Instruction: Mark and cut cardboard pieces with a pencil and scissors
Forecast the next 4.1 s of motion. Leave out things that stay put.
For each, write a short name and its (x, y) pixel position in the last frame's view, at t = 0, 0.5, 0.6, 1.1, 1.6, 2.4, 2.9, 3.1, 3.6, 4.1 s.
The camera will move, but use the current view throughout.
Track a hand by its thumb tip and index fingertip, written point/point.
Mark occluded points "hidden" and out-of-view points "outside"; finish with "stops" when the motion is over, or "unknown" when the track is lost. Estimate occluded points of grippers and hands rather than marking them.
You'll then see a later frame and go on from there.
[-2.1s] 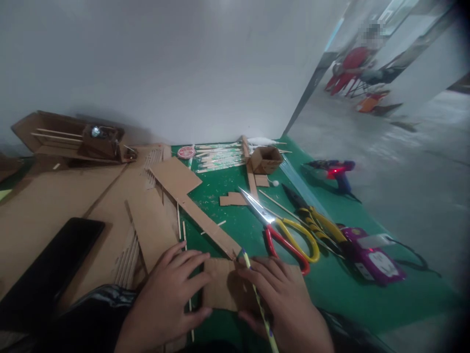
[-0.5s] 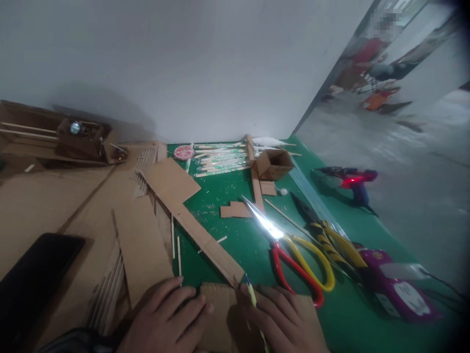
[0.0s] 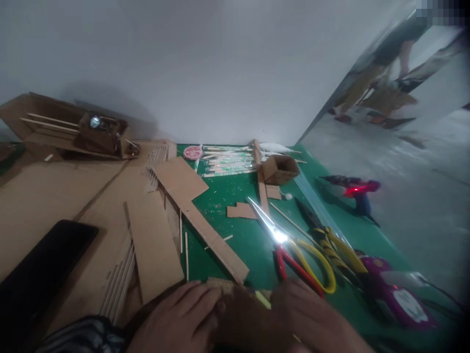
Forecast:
yellow-green pencil: (278, 314) (253, 258) (254, 259) (264, 262) (279, 262) (358, 280) (279, 300) (274, 300) stops
scissors with red and yellow handles: (285, 241) (285, 241) (285, 241) (285, 241) (285, 241) (285, 241) (285, 241) (285, 241) (284, 240) (322, 255)
small square cardboard piece: hidden hidden hidden hidden hidden (232, 312) (232, 312) (232, 312) (238, 337) (254, 314)
wide rectangular cardboard piece: (253, 316) (256, 321) (256, 321) (256, 321) (256, 321) (256, 321) (199, 312) (179, 270) (177, 258) (177, 258)
left hand: (220, 328)/(219, 313) (219, 335)/(222, 310) (219, 336)/(221, 310) (220, 336)/(223, 310) (221, 336)/(224, 309) (219, 343)/(227, 321) (138, 259)/(171, 246) (157, 247)/(170, 234) (215, 346)/(235, 287) (204, 306)/(238, 237)
right hand: (272, 343)/(257, 324) (208, 252)/(221, 280) (210, 253)/(222, 281) (218, 256)/(232, 283) (233, 257)/(248, 284) (276, 249)/(272, 270) (281, 268)/(258, 252) (287, 264)/(276, 250) (309, 272)/(299, 252) (312, 279)/(284, 253)

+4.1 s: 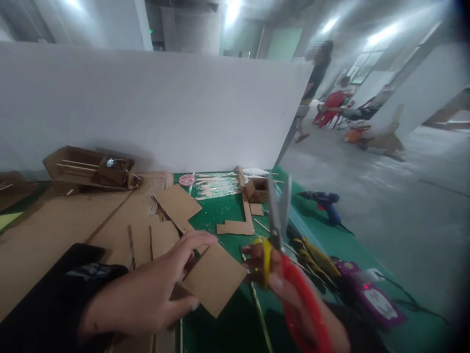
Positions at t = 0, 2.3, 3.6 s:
scissors with red and yellow handles: (278, 250) (215, 265) (216, 269)
small square cardboard piece: (215, 278) (164, 223) (169, 232)
left hand: (189, 296)/(212, 237) (176, 224)/(176, 210) (183, 232)/(183, 225)
right hand: (264, 265)/(251, 252) (207, 291)/(201, 256) (210, 295)/(205, 260)

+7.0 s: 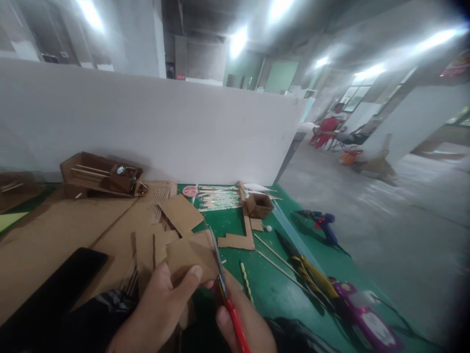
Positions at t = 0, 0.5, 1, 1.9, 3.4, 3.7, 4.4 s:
scissors with red and yellow handles: (223, 285) (224, 286) (225, 287) (224, 287) (229, 277) (267, 267) (275, 271)
small square cardboard piece: (192, 258) (192, 259) (193, 260) (194, 261) (195, 264) (206, 282) (206, 282)
left hand: (203, 262)/(205, 262) (205, 264)/(204, 263) (205, 266)/(203, 267) (205, 265)/(202, 264) (204, 268)/(197, 257) (204, 281)/(204, 250) (227, 221)/(229, 214)
right hand: (218, 311)/(208, 266) (219, 314)/(203, 267) (220, 310)/(203, 269) (216, 306)/(204, 270) (216, 286)/(222, 303) (253, 266)/(269, 286) (272, 277)/(277, 284)

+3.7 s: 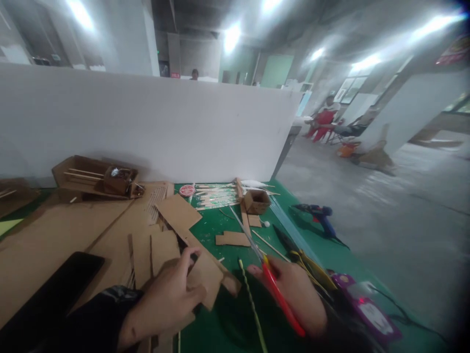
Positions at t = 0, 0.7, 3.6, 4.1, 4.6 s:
scissors with red and yellow handles: (264, 263) (273, 266) (267, 260) stops
left hand: (201, 280)/(200, 249) (225, 218)/(226, 211) unknown
right hand: (250, 263)/(266, 281) (270, 272)/(275, 279) (271, 271)/(276, 271) (271, 273)/(277, 274) (270, 276)/(275, 269)

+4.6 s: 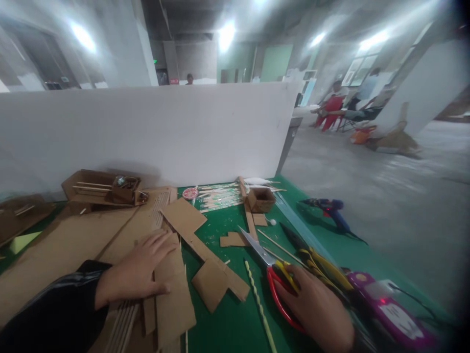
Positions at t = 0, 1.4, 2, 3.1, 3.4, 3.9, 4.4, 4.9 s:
wide rectangular cardboard piece: (174, 289) (174, 289) (160, 327) (229, 295) (226, 294) (219, 291) (222, 291) (225, 293)
long cardboard strip with a wide end: (190, 236) (176, 207) (186, 231) (205, 262) (199, 264) (193, 264) stops
left hand: (169, 291)/(179, 246) (169, 217)/(179, 208) (171, 249)/(180, 228) (200, 292)/(208, 266) (199, 306)/(207, 276) (198, 318)/(203, 296) (198, 317)/(203, 298) (202, 316)/(206, 303)
right hand: (278, 277)/(284, 269) (243, 295)/(243, 288) outside/(194, 316) (231, 341)/(218, 275) (225, 335)/(216, 275) (221, 333)/(212, 277) (236, 317)/(214, 280) (234, 308)/(214, 282)

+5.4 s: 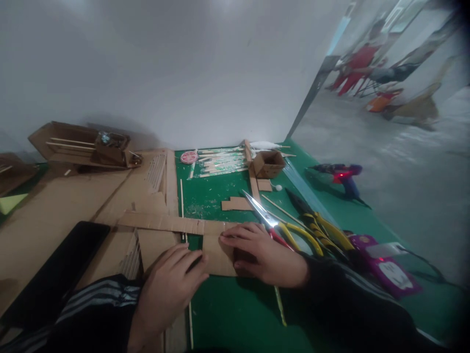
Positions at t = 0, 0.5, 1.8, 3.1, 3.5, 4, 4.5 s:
yellow-green pencil: (279, 302) (279, 302) (279, 302) (328, 228) (241, 195) (237, 209) (242, 220)
left hand: (207, 271)/(210, 260) (208, 271)/(210, 261) (207, 270)/(222, 256) (207, 270)/(222, 254) (213, 265)/(218, 252) (212, 261)/(218, 253) (214, 261)/(219, 251)
right hand: (239, 265)/(219, 242) (239, 265)/(220, 241) (239, 263)/(219, 242) (288, 215)/(262, 222) (205, 206)/(217, 222) (203, 215)/(219, 227) (205, 219)/(219, 232)

